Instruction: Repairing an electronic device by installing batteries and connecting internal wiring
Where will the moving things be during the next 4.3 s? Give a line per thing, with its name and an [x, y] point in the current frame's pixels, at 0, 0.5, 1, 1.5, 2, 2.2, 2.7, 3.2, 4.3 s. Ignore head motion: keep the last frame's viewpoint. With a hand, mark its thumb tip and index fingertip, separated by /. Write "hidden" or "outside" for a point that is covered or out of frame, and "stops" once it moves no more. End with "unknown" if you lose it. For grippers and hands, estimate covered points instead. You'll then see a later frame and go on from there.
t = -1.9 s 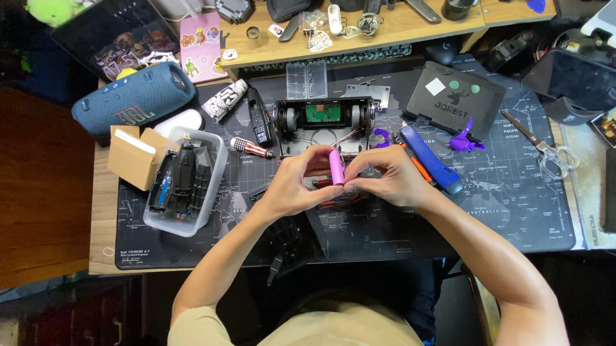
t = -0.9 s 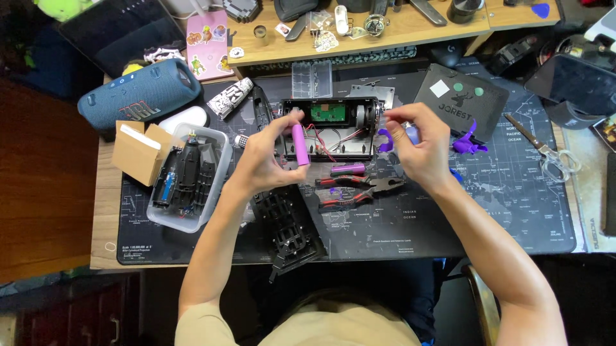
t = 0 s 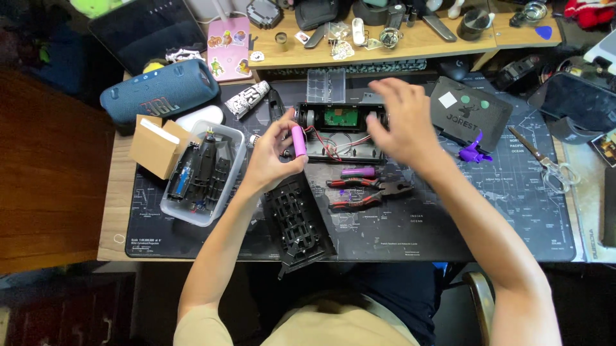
pink cylindrical battery: [298, 141] [302, 156] [284, 165] [287, 164] [291, 164] [289, 162] [288, 157] [284, 151] [293, 184]
black speaker housing with circuit board and wires: [342, 132] [352, 120] [352, 130] [355, 130] [356, 128] [357, 128] [355, 126] [357, 121] [361, 132]
left hand: [308, 164]/[298, 129] [317, 178]/[304, 137] [302, 190]/[288, 142] [303, 190]/[290, 144] [307, 193]/[294, 145] [306, 189]/[294, 142] [306, 185]/[290, 138] [301, 177]/[286, 132] [314, 209]/[293, 162]
right hand: [372, 119]/[371, 85] [387, 120]/[391, 94] [375, 160]/[383, 133] [367, 156]/[370, 144] [372, 155]/[374, 144] [374, 153]/[378, 139] [371, 149]/[373, 137] [366, 143]/[389, 111] [379, 160]/[396, 126]

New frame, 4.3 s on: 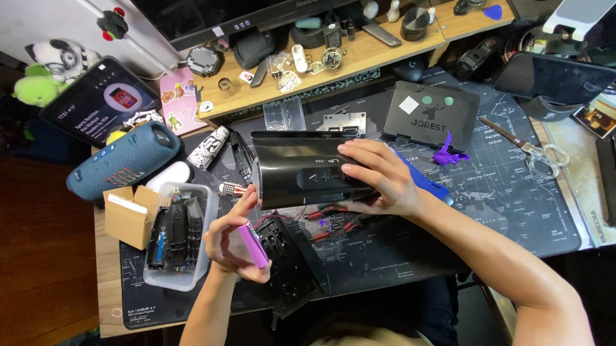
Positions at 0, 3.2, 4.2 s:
pink cylindrical battery: [253, 245] [243, 219] [239, 206]
black speaker housing with circuit board and wires: [313, 173] [335, 210] [322, 194]
left hand: [280, 266]/[249, 221] [237, 244]/[255, 200] [240, 221]/[247, 190]
right hand: [334, 203]/[340, 168] [405, 180]/[363, 182] [383, 149]/[355, 159]

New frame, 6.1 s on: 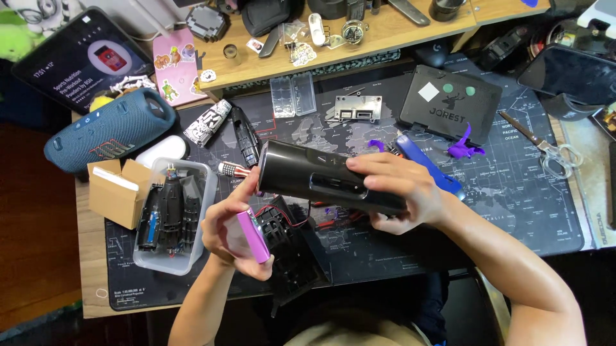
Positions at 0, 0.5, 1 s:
right hand: [366, 209]/[363, 183] [378, 209]/[358, 194] [377, 215]/[371, 202]

